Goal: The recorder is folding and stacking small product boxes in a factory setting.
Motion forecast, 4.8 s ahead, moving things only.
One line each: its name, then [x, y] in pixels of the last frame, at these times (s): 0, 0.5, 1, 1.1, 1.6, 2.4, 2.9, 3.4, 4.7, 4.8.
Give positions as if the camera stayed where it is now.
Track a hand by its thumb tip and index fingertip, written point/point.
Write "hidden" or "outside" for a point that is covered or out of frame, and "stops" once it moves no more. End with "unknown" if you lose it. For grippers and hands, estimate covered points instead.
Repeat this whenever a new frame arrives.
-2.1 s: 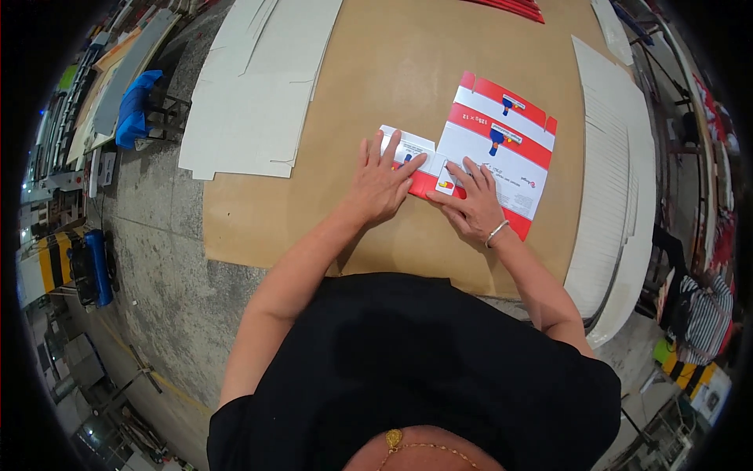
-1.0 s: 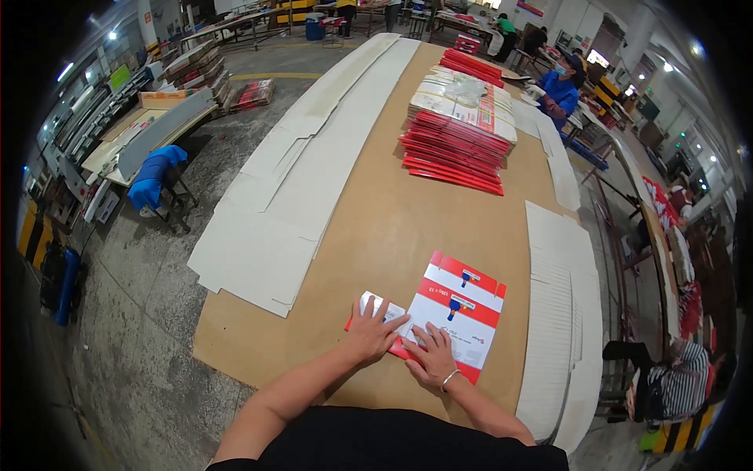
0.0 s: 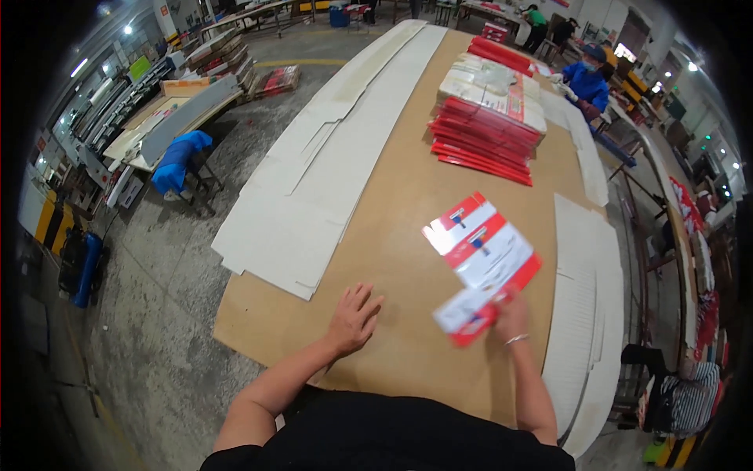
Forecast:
red and white product box: [485, 261] [476, 227] [467, 186] [465, 182] [481, 176] hidden hidden hidden hidden hidden
red and white product box: hidden hidden hidden hidden hidden [291, 238] [279, 222] [418, 284] [428, 320] [430, 316]
left hand: [380, 318]/[386, 299] [377, 330]/[386, 311] [381, 332]/[392, 314] [371, 336]/[381, 317] [374, 333]/[384, 313] [375, 333]/[376, 320] [379, 325]/[380, 310] [383, 393]/[396, 385] [379, 331]/[384, 297] [385, 335]/[387, 302]
right hand: [500, 313]/[502, 298] [519, 255]/[518, 247] [483, 183]/[497, 182] [463, 187]/[481, 186] [449, 183]/[456, 189] [298, 297]/[291, 264] [322, 268]/[303, 241] [461, 338]/[450, 335] [386, 378]/[393, 348] [385, 374]/[393, 344]

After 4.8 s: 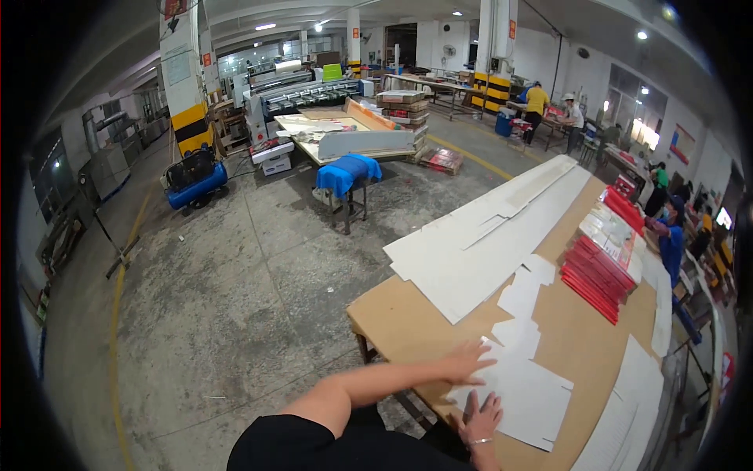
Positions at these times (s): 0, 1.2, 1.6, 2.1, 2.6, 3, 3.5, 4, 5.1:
red and white product box: [520, 383] [537, 411] [535, 413] [625, 435] [496, 409] [489, 417] [492, 422] [492, 424] [494, 397]
left hand: [480, 383]/[495, 359] [493, 423]/[522, 409] [523, 446]/[554, 428] [552, 365]/[572, 336] [441, 416]/[475, 401] [452, 437]/[470, 431] [453, 439]/[471, 435] [452, 454]/[481, 445] [410, 400]/[433, 393]
right hand: [454, 419]/[478, 395] [516, 461]/[515, 440] outside outside [504, 469]/[499, 460] outside/[512, 469] [476, 453]/[483, 443] [468, 461]/[458, 467] [455, 434]/[464, 412]

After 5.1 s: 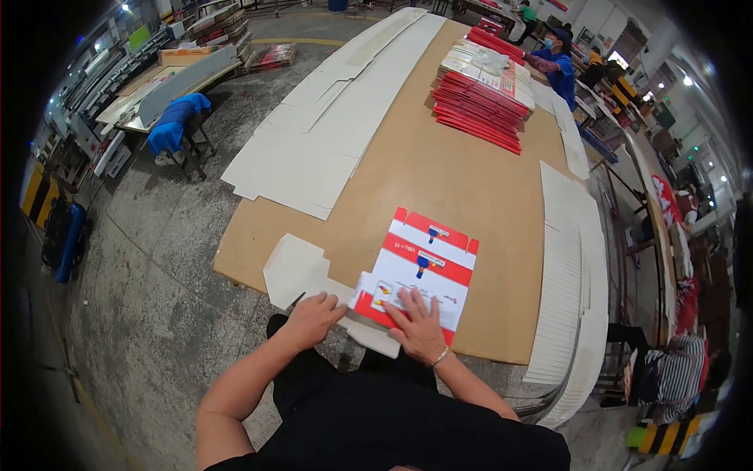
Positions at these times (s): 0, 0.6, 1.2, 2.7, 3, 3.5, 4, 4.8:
red and white product box: [412, 277] [429, 290] [434, 285] [437, 247] [483, 195] [479, 145] [476, 140] hidden
left hand: [327, 321]/[346, 302] [341, 327]/[353, 306] [341, 284]/[338, 258] [379, 262]/[378, 234] [371, 262]/[374, 238] [364, 267]/[368, 245] [370, 267]/[375, 243] [377, 258]/[376, 240]
right hand: [393, 332]/[389, 307] [408, 337]/[411, 309] [417, 334]/[406, 315] [443, 306]/[430, 286] [507, 228]/[509, 218] [469, 148]/[475, 151] [462, 135]/[482, 138] [306, 206]/[298, 189]

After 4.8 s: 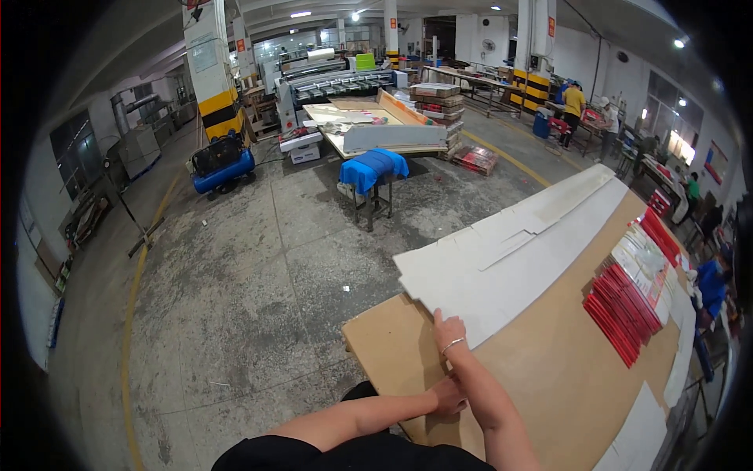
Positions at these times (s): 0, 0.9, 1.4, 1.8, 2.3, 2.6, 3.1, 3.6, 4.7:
red and white product box: [459, 297] [483, 394] [472, 421] [467, 427] [470, 439] [469, 441] [478, 456] [470, 433] [486, 447]
left hand: [466, 404]/[476, 389] [465, 416]/[473, 391] [429, 459]/[459, 446] [454, 461]/[460, 451] [431, 445]/[455, 438] outside/[464, 468] outside [392, 429]/[422, 403] [409, 378]/[416, 355]
right hand: [440, 328]/[443, 310] [469, 466]/[476, 447] outside outside outside/[461, 469] outside outside/[484, 469] [429, 453]/[439, 432] [448, 470]/[467, 450]

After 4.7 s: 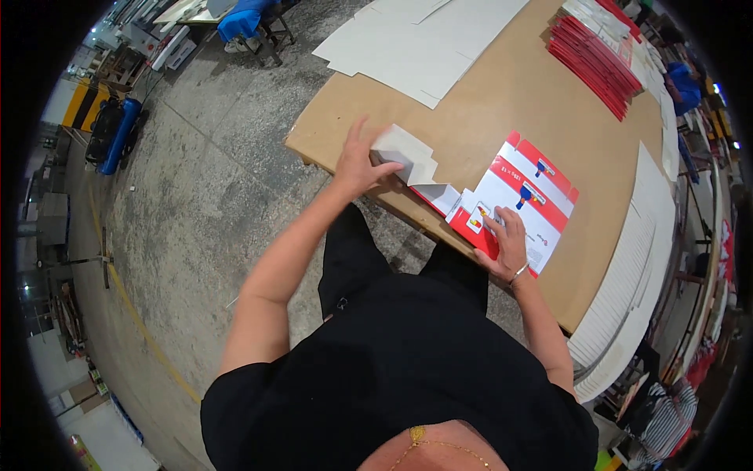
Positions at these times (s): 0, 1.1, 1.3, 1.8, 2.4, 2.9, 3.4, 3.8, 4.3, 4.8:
red and white product box: [508, 206] [514, 207] [518, 200] [567, 161] [578, 96] [585, 82] stops
red and white product box: hidden hidden hidden hidden [377, 74] [377, 74] [381, 62] [382, 63] [401, 84] [472, 209]
left hand: [383, 157]/[378, 127] [442, 211]/[456, 185] [455, 203]/[461, 175] [450, 175]/[453, 149] [438, 186]/[447, 160] [433, 193]/[445, 166] [433, 183]/[441, 158] [441, 180]/[447, 156] [428, 198]/[447, 184] [445, 197]/[452, 167]
right hand: [477, 249]/[487, 219] [466, 246]/[463, 222] [465, 245]/[465, 218] [568, 214]/[577, 199] [582, 104]/[585, 108] [552, 70]/[563, 80] [378, 101]/[387, 71] [391, 109]/[399, 78] [471, 142]/[458, 126] [482, 279]/[484, 240]

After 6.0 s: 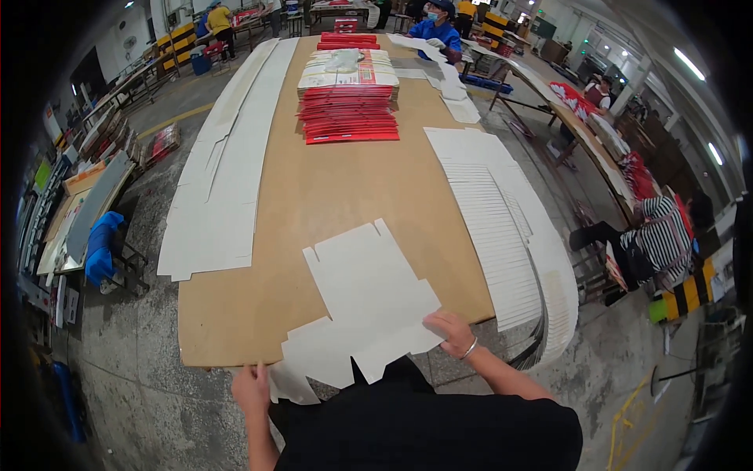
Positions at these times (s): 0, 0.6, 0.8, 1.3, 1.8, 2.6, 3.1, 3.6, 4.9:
red and white product box: [359, 312] [353, 314] [348, 313] [349, 296] [357, 296] [368, 307] [344, 275] [344, 298] [360, 293]
left hand: [275, 370]/[262, 371] [269, 384]/[254, 377] [244, 382]/[222, 373] [343, 367]/[346, 332] [354, 351]/[355, 332] [362, 368]/[371, 337] [369, 372]/[366, 342] [288, 365]/[288, 339] [284, 325]/[273, 301]
right hand: [441, 337]/[428, 320] [436, 336]/[420, 322] [427, 339]/[414, 326] [418, 337]/[416, 314] [380, 327]/[375, 312] [380, 356]/[382, 368] [370, 331]/[363, 312] [338, 353]/[324, 328] [370, 337]/[347, 326]

